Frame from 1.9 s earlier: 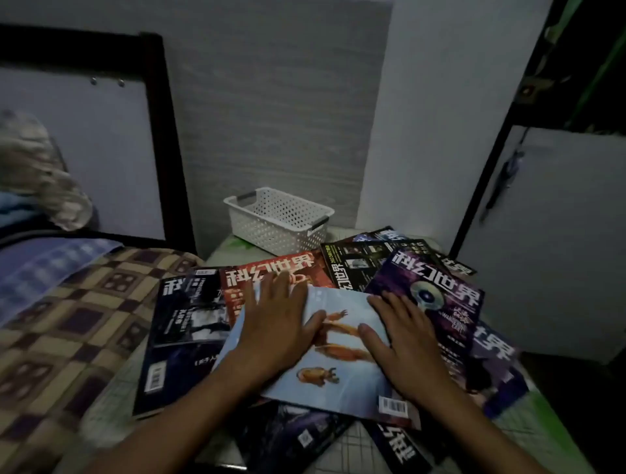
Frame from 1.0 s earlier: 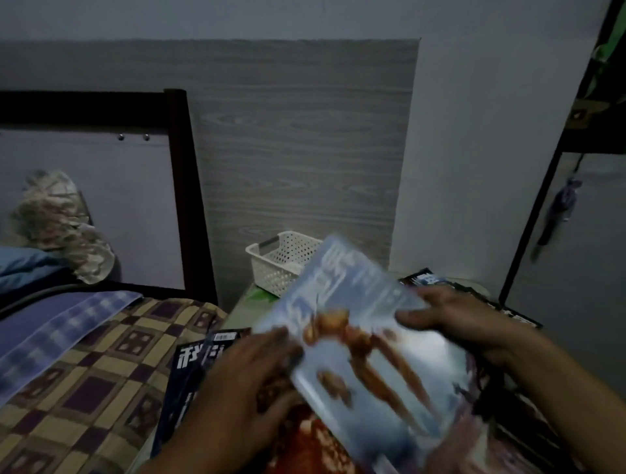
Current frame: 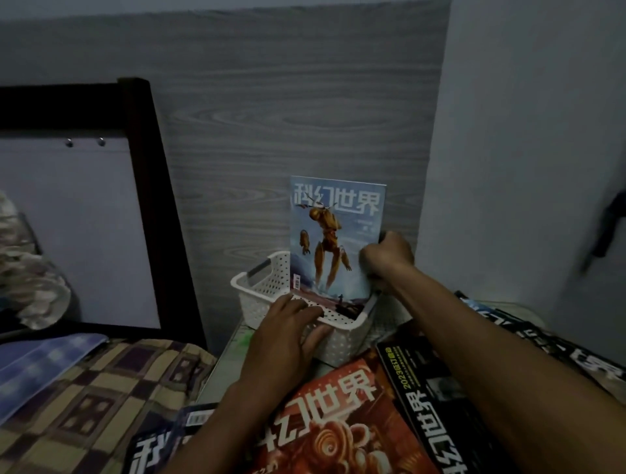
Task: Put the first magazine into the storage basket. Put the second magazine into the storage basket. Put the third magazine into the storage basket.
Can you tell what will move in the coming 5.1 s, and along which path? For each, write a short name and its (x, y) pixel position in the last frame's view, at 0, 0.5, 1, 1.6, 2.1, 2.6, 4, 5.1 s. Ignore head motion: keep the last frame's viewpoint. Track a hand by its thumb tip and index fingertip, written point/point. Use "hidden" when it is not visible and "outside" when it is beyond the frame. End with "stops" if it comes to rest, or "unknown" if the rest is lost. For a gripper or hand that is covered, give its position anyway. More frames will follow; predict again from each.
light blue magazine with orange robot: (335, 244) (377, 297) (377, 297) (377, 297) (377, 297) (377, 297) hidden hidden
red-orange magazine with swirling figure: (337, 430) (337, 430) outside (325, 186) (325, 247) (397, 246) stops
purple magazine with eye-shaped tower: outside outside outside outside outside outside (346, 152) (341, 254)
left hand: (327, 324)/(325, 310) (268, 395)/(248, 411) outside/(295, 469) (264, 173)/(268, 155) (284, 239)/(282, 231) (292, 293)/(290, 276) (276, 168)/(283, 156) (413, 427)/(411, 394)
right hand: (364, 250)/(366, 244) (449, 378)/(454, 391) outside (373, 201)/(379, 210) (359, 252)/(361, 262) (489, 304)/(483, 303) (384, 158)/(386, 162) (562, 416)/(554, 407)

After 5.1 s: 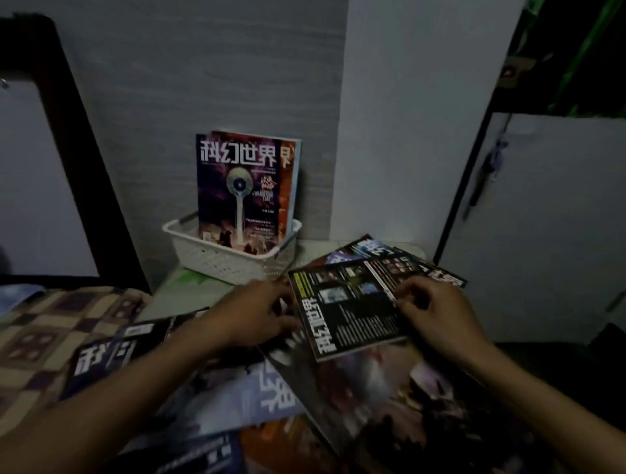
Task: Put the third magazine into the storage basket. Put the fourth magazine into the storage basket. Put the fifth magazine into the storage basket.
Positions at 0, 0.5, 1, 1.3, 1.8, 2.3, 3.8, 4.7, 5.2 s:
black magazine with grey creature: (350, 305) (359, 303) (359, 320) (338, 265) (286, 210) (238, 189) (243, 195) stops
dark red and brown magazine with black ship: (337, 386) (337, 386) (337, 386) (337, 386) (337, 386) (337, 386) (337, 386) (322, 258) (223, 170)
left hand: (298, 317)/(302, 298) (323, 349)/(327, 308) (316, 314)/(317, 315) (239, 238)/(266, 245) (225, 190)/(224, 183) (193, 183)/(187, 182) (277, 301)/(270, 298) (235, 251)/(244, 235) (166, 206)/(163, 188)
right hand: (397, 303)/(393, 297) (378, 377)/(375, 296) (392, 388)/(386, 377) (425, 300)/(422, 304) (343, 170)/(325, 167) (270, 169)/(273, 168) (343, 289)/(348, 291) (358, 265)/(358, 263) (289, 206)/(282, 199)

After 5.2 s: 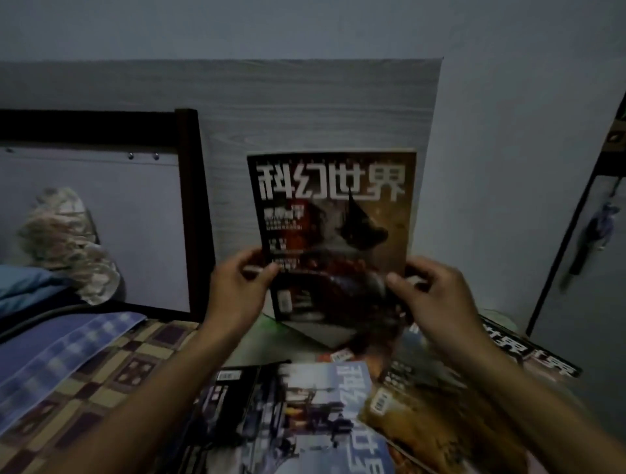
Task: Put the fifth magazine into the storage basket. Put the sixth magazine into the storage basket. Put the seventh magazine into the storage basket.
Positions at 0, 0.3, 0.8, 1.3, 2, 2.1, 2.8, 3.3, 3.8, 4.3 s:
dark red and brown magazine with black ship: (335, 239) (322, 222) (328, 253) (328, 253) hidden hidden hidden hidden hidden hidden
lavender magazine with rocket launch tower: (293, 420) (293, 420) (293, 420) (293, 450) (326, 335) (330, 332) (313, 203) (331, 249) (326, 276) (326, 276)
dark blue magazine with yellow streak: (241, 439) (241, 439) (241, 439) (241, 439) (241, 439) (241, 439) (241, 439) (241, 439) (241, 439) (253, 454)
left hand: (274, 263)/(274, 247) (281, 231)/(281, 221) (283, 253)/(279, 241) (309, 421)/(303, 358) (230, 257)/(236, 287) (234, 269)/(253, 283) (264, 219)/(265, 210) (287, 255)/(288, 248) (244, 323)/(245, 322) (209, 396)/(205, 380)
right hand: (387, 273)/(382, 266) (355, 246)/(360, 249) (362, 273)/(363, 280) (379, 444)/(378, 436) (374, 373)/(378, 324) (364, 371)/(353, 364) (352, 222)/(359, 225) (354, 269)/(358, 279) (367, 297)/(364, 303) (297, 452)/(315, 448)

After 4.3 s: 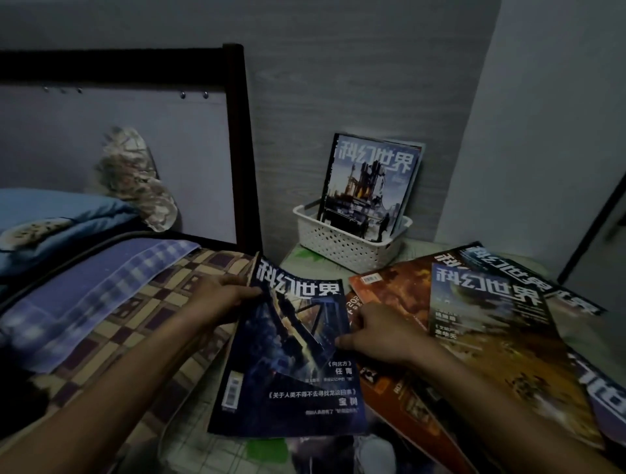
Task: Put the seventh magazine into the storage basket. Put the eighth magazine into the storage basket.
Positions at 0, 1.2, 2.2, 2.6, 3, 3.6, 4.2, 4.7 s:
dark blue magazine with yellow streak: (291, 352) (364, 140) (385, 177) (385, 177) (385, 177) hidden hidden hidden
magazine with ochre desert and planet: (504, 347) (504, 347) (504, 347) (485, 346) (458, 237) (373, 155) (360, 188) (376, 181)
left hand: (261, 294)/(257, 284) (314, 149)/(317, 138) (383, 244)/(391, 235) (461, 305)/(455, 292) (398, 237)/(410, 218) (313, 168)/(317, 154) (322, 193)/(323, 186) (331, 201)/(326, 190)
right hand: (332, 337)/(347, 334) (403, 153)/(404, 161) (480, 270)/(490, 268) (524, 331)/(543, 322) (517, 236)/(520, 221) (431, 175)/(435, 170) (387, 206)/(390, 204) (416, 209)/(413, 217)

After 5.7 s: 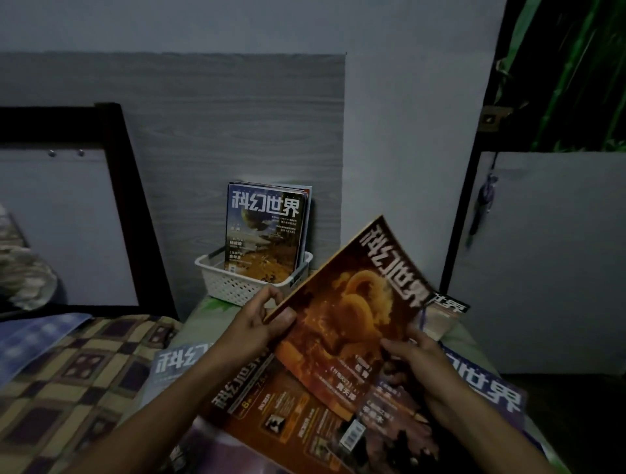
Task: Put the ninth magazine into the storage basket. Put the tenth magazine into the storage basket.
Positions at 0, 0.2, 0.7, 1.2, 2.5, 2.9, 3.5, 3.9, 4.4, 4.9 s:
brown magazine with golden dragon: (352, 318) (352, 266) (282, 281) (246, 202) (219, 225) (219, 225) (219, 225) (219, 225) (219, 225) hidden
grey magazine with white spirals and orange back: (276, 410) (276, 410) (276, 410) (276, 410) (297, 390) (299, 314) (269, 281) (265, 305) (260, 201) (261, 242)
left hand: (296, 309)/(283, 308) (276, 288)/(273, 282) (236, 293)/(242, 284) (213, 208)/(215, 203) (250, 339)/(255, 337) (249, 275)/(216, 241) (221, 287)/(216, 278) (196, 332)/(200, 315) (208, 211)/(205, 205) (230, 248)/(221, 247)
right hand: (378, 342)/(387, 331) (379, 303)/(380, 296) (331, 292)/(325, 277) (288, 213)/(287, 212) (327, 403)/(321, 353) (320, 296)/(338, 301) (306, 292)/(305, 273) (299, 316)/(290, 314) (287, 197)/(292, 205) (283, 240)/(290, 246)

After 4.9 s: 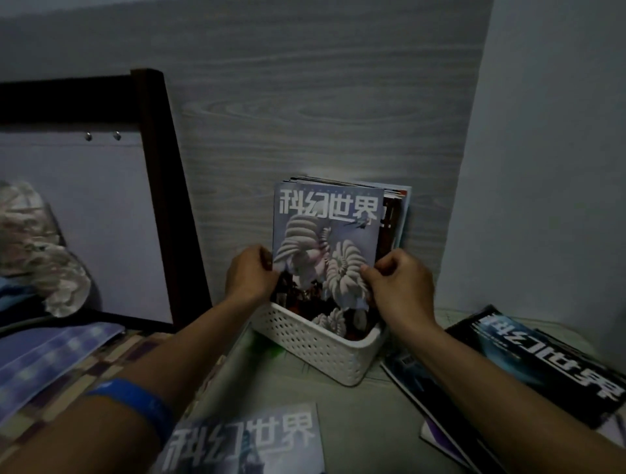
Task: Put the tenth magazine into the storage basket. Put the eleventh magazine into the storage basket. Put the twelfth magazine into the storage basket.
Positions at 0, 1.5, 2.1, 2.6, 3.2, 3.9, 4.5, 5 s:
grey magazine with white spirals and orange back: (325, 259) (355, 235) (355, 235) hidden hidden hidden hidden hidden
teal mountain magazine with purple back: hidden outside (276, 432) (326, 224) (338, 258) (333, 267) stops
pale grey magazine with spaceship: (249, 445) (249, 445) (249, 445) (249, 445) (249, 445) outside outside (300, 366)
left hand: (284, 267)/(273, 265) outside (191, 472)/(192, 416) (259, 239)/(253, 217) (274, 276)/(272, 266) outside outside (171, 423)/(171, 395)
right hand: (364, 265)/(375, 276) outside/(444, 413) outside (384, 242)/(379, 236) (375, 274)/(389, 270) outside outside (383, 428)/(368, 406)

